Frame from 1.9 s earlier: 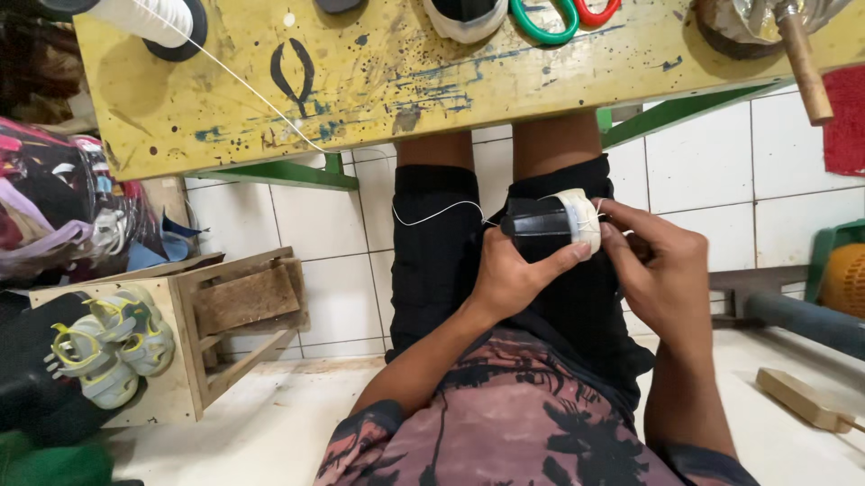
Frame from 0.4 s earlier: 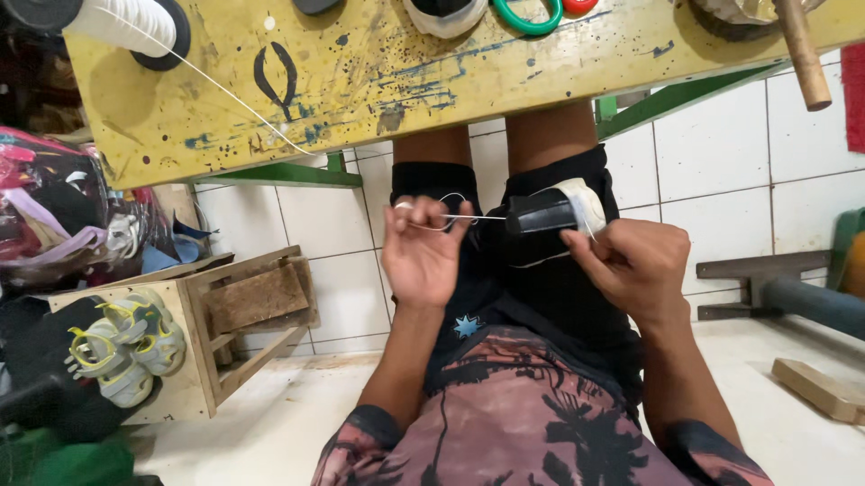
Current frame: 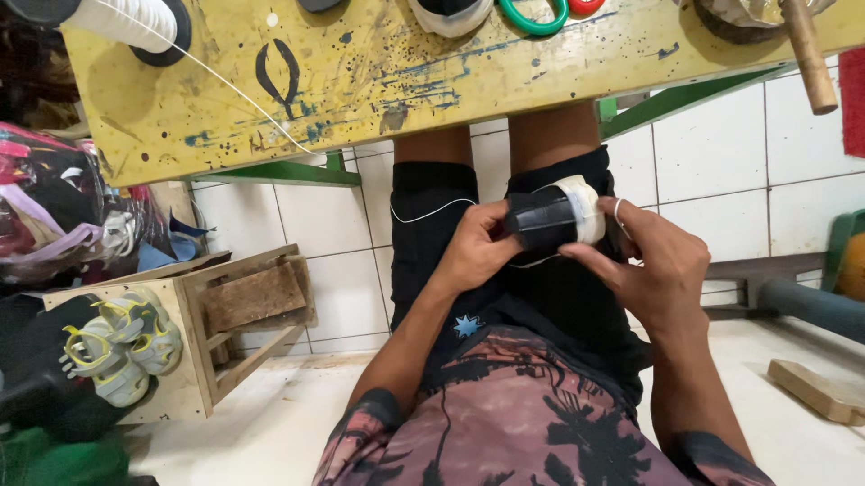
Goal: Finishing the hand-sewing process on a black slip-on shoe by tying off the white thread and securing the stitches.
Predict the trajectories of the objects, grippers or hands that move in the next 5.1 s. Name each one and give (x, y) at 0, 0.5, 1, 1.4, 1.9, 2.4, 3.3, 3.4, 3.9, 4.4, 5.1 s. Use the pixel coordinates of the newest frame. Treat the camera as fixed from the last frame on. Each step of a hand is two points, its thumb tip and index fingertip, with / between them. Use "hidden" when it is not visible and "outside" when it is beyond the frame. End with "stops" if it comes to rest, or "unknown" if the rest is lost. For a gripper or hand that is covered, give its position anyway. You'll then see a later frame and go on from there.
black slip-on shoe with white sole: (554, 217) (545, 222) (537, 223) (533, 230) (531, 228) (530, 228) (548, 231) (553, 229) (562, 228) stops
small stitching awl: hidden hidden hidden (689, 210) (608, 279) (615, 283) (618, 257) (621, 255) (629, 254) hidden hidden
left hand: (542, 233)/(540, 228) (547, 244)/(536, 239) (542, 234)/(521, 242) (476, 238)/(498, 234) (562, 251)/(555, 235) (562, 251)/(557, 232) (570, 258)/(566, 224) (528, 251)/(547, 221) (517, 221)/(526, 217) (549, 240)/(556, 232) (547, 236)/(564, 214)
right hand: (571, 240)/(602, 202) (561, 245)/(592, 261) (559, 246)/(586, 258) (677, 216)/(676, 174) (589, 263)/(575, 248) (590, 261)/(574, 247) (602, 253)/(605, 250) (604, 249)/(609, 250) (615, 251)/(620, 248) (613, 250)/(622, 251) (606, 231)/(616, 250)

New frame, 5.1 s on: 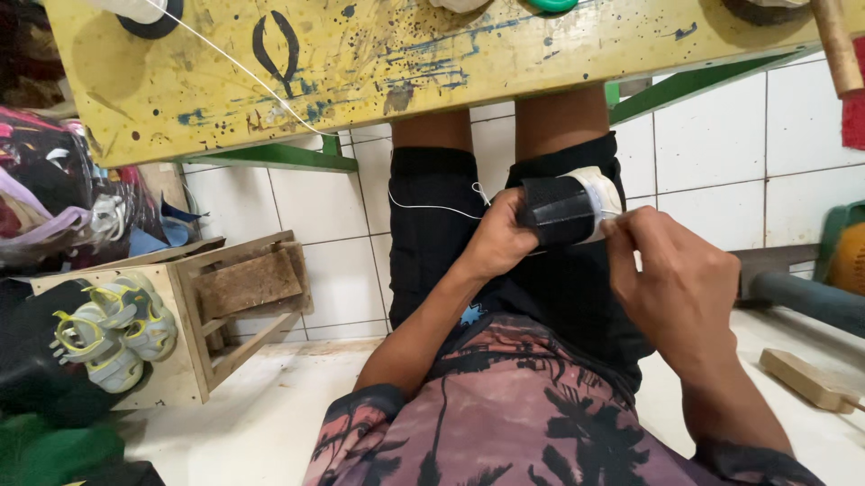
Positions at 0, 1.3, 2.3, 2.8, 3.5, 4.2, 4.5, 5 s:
black slip-on shoe with white sole: (568, 209) (577, 212) (560, 214) (549, 218) (561, 220) (554, 219) (548, 227) (545, 227)
left hand: (555, 223)/(574, 201) (558, 224)/(558, 208) (540, 233)/(564, 214) (531, 234)/(536, 204) (543, 235)/(556, 234) (549, 246)/(541, 235) (539, 249)/(539, 229) (539, 245)/(535, 232)
right hand: (618, 218)/(628, 237) (647, 231)/(640, 246) (631, 208)/(618, 208) (664, 278)/(633, 268) (578, 236)/(639, 241) (574, 236)/(565, 242) (563, 255)/(613, 241) (564, 253)/(610, 252)

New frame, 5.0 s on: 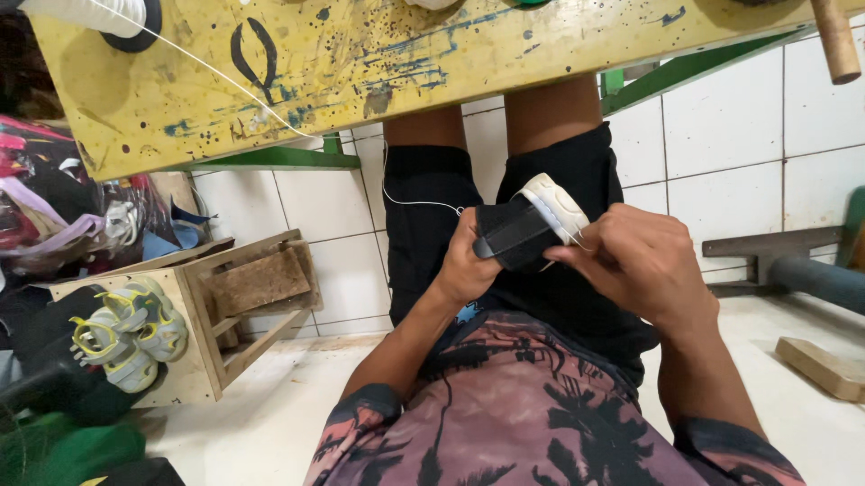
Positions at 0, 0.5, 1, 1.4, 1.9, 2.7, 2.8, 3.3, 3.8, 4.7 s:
black slip-on shoe with white sole: (530, 227) (526, 227) (531, 231) (528, 225) (524, 224) (529, 223) (533, 225) (548, 227) (575, 216) (571, 219)
small stitching awl: hidden hidden (698, 205) (643, 302) (623, 281) (629, 278) hidden hidden hidden hidden
left hand: (526, 245)/(522, 231) (525, 239)/(513, 259) (500, 264)/(483, 266) (561, 247)/(552, 228) (557, 246)/(551, 227) (562, 244)/(553, 227) (568, 245)/(557, 227) (587, 250)/(575, 235) (562, 239)/(566, 225) (523, 213)/(534, 212)
right hand: (548, 254)/(594, 253) (552, 250)/(591, 253) (678, 188)/(687, 156) (595, 268)/(586, 257) (590, 252)/(580, 252) (597, 251)/(584, 249) (601, 254)/(587, 244) (600, 242)/(624, 256) (637, 221)/(640, 232) (634, 227)/(643, 230)

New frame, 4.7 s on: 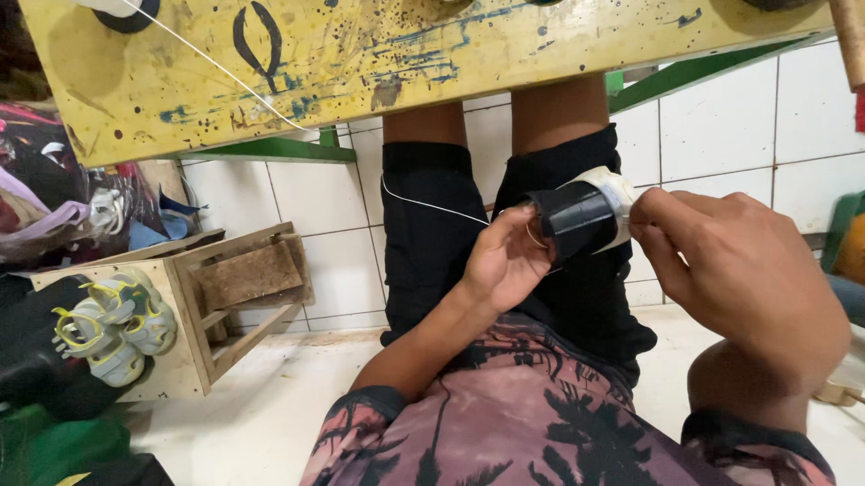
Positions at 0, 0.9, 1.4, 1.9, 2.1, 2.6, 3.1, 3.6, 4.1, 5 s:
black slip-on shoe with white sole: (578, 219) (572, 216) (559, 212) (566, 210) (564, 209) (561, 203) (559, 204) (562, 202) (553, 215) (538, 207)
white sewing thread: (441, 209) (440, 197) (436, 196) (441, 190) (440, 190) (440, 189) (439, 189) stops
left hand: (530, 211)/(541, 211) (538, 235)/(552, 220) (599, 237)/(581, 204) (603, 239)/(579, 209) (595, 234)/(576, 213) (599, 227)/(580, 209) (589, 235)/(567, 215) (581, 229)/(561, 202) (494, 210)/(516, 209) (470, 188)/(463, 226)
right hand: (645, 228)/(653, 232) (625, 209)/(628, 217) (671, 213)/(616, 230) (639, 224)/(629, 233) (618, 256)/(607, 256) (624, 219)/(618, 218) (625, 194)/(610, 194) (626, 197)/(619, 212) (700, 246)/(704, 216) (551, 238)/(619, 249)

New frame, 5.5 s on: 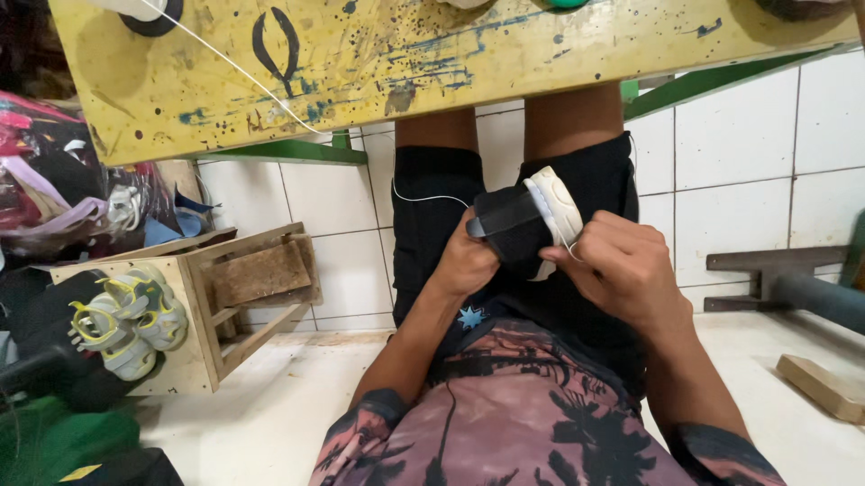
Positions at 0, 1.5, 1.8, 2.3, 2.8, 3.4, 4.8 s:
black slip-on shoe with white sole: (527, 224) (580, 240) (586, 222) (584, 219) (578, 220) (553, 232) (509, 218)
white sewing thread: (437, 197) (445, 218) (448, 211) (455, 198) (457, 203) (446, 209) (428, 218)
left hand: (534, 238)/(519, 223) (585, 295)/(557, 301) (607, 217)/(623, 217) (636, 203)/(581, 236) (636, 204)/(583, 241) (634, 241)/(576, 271) (584, 277)/(588, 242)
right hand: (546, 243)/(589, 275) (614, 262)/(612, 210) (622, 246)/(622, 206) (623, 253)/(659, 185) (694, 223)/(665, 187) (662, 215)/(674, 233) (616, 231)/(615, 210)

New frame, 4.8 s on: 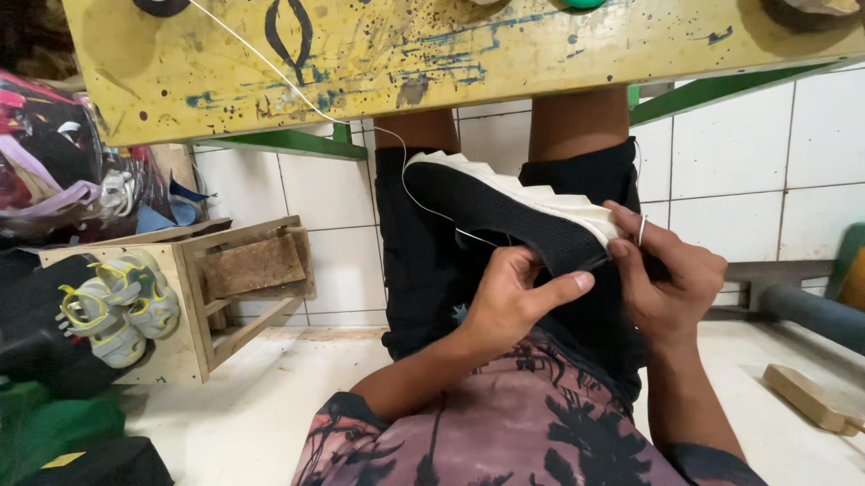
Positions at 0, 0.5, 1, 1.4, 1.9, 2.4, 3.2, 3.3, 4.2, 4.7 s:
black slip-on shoe with white sole: (516, 216) (528, 210) (551, 223) (562, 249) (539, 220) (522, 227) (521, 224) (522, 224) (564, 221) (592, 235)
white sewing thread: (435, 213) (435, 207) (440, 206) (440, 207) (446, 196) (457, 189) (461, 189) (461, 190) (451, 190) (453, 184)
small stitching awl: hidden hidden hidden (651, 259) (661, 243) hidden hidden hidden (648, 263) (703, 238)
left hand: (590, 277)/(594, 243) (597, 274)/(588, 272) (617, 324)/(602, 246) (582, 282)/(580, 251) (578, 254)/(569, 223) (558, 262)/(549, 240) (557, 259)/(547, 232) (557, 258)/(548, 233) (603, 249)/(593, 226) (570, 242)/(570, 246)
right hand: (621, 233)/(621, 212) (620, 253)/(622, 240) (637, 249)/(652, 230) (693, 190)/(704, 198) (682, 215)/(673, 182) (582, 268)/(575, 259) (588, 261)/(579, 261) (591, 264)/(579, 263) (621, 250)/(623, 254) (666, 236)/(664, 229)

